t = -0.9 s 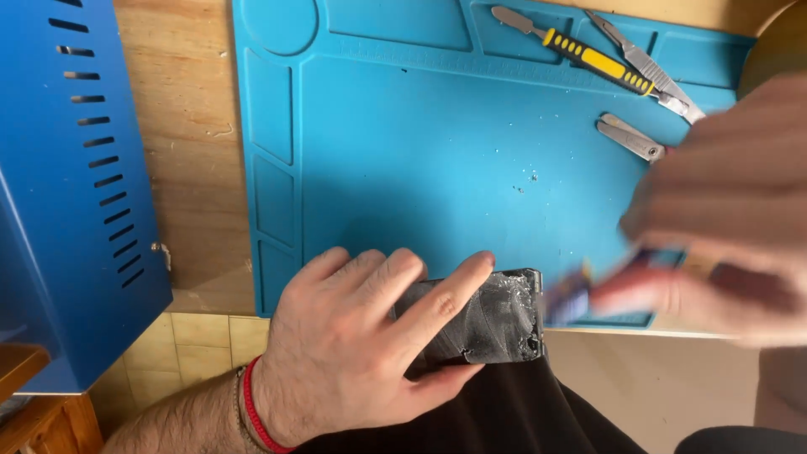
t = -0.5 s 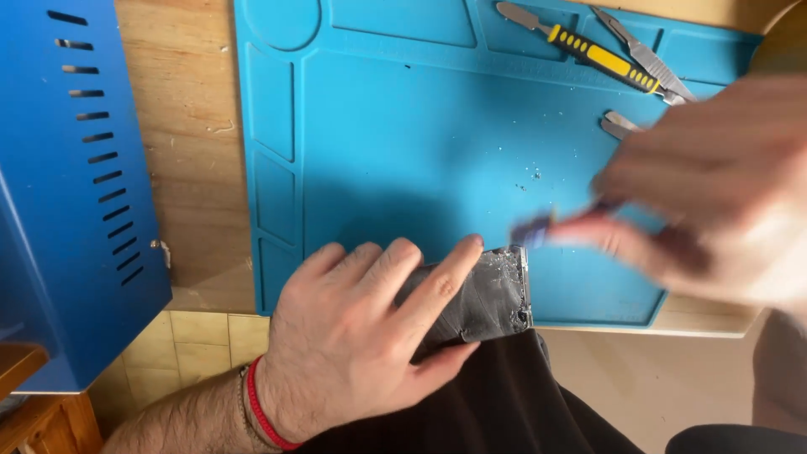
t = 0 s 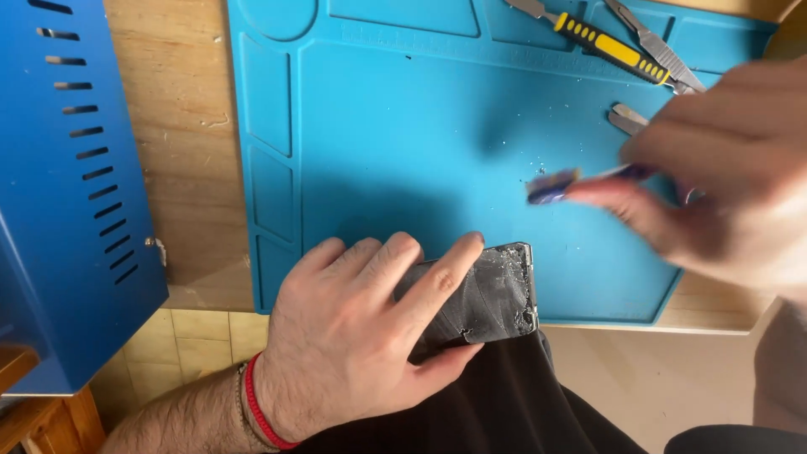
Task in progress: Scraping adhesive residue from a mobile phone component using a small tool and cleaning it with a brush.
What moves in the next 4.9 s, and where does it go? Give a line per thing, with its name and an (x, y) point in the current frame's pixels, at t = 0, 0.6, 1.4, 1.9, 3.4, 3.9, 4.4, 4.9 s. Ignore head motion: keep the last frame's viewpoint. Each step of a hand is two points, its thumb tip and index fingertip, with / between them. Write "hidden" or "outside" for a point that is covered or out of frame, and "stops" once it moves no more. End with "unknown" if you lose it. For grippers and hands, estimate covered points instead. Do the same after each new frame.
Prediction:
cracked black phone screen component: (463, 300) (475, 331) (500, 345) (523, 363) (539, 337) (537, 339) (530, 336) (515, 312)
purple-blue toothbrush: (637, 173) (644, 270) (653, 326) (687, 339) (667, 308) (667, 313) (664, 308) (657, 285)
left hand: (477, 332)/(476, 241) (495, 371)/(491, 273) (524, 369)/(517, 292) (545, 382)/(539, 315) (564, 359)/(546, 286) (561, 368)/(538, 287) (560, 365)/(535, 282) (545, 340)/(506, 255)
right hand: (557, 239)/(627, 193) (566, 331)/(615, 256) (568, 336)/(564, 326) (587, 350)/(584, 345) (588, 307)/(582, 314) (587, 327)/(573, 310) (573, 310)/(574, 304) (658, 290)/(605, 250)

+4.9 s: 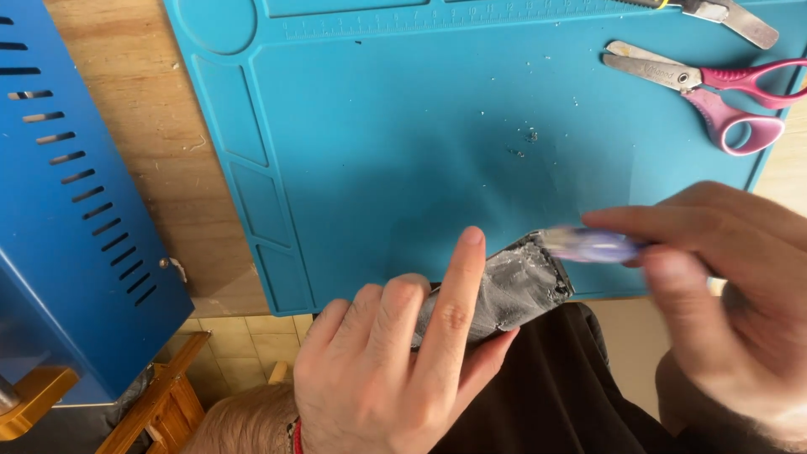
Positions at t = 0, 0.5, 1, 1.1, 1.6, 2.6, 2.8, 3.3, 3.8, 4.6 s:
cracked black phone screen component: (485, 300) (461, 255) (437, 243) (429, 236) (426, 240) (504, 268) (510, 274) (512, 276) (498, 282) (489, 277)
purple-blue toothbrush: (656, 252) (592, 212) (570, 194) (566, 191) (569, 206) (621, 188) (607, 232) (637, 276) (640, 253) (644, 218)
left hand: (520, 327)/(472, 239) (494, 268)/(426, 205) (472, 254)/(407, 190) (466, 249)/(401, 186) (468, 257)/(401, 191) (521, 290)/(473, 220) (530, 303)/(487, 224) (533, 315)/(487, 232) (517, 323)/(478, 232) (507, 311)/(466, 229)
right hand: (651, 260)/(599, 218) (545, 232)/(598, 222) (534, 214)/(574, 202) (540, 198)/(575, 192) (534, 223)/(581, 218) (591, 201)/(621, 196) (585, 221)/(629, 217) (604, 255)/(647, 249) (598, 246)/(652, 237) (608, 223)/(652, 220)

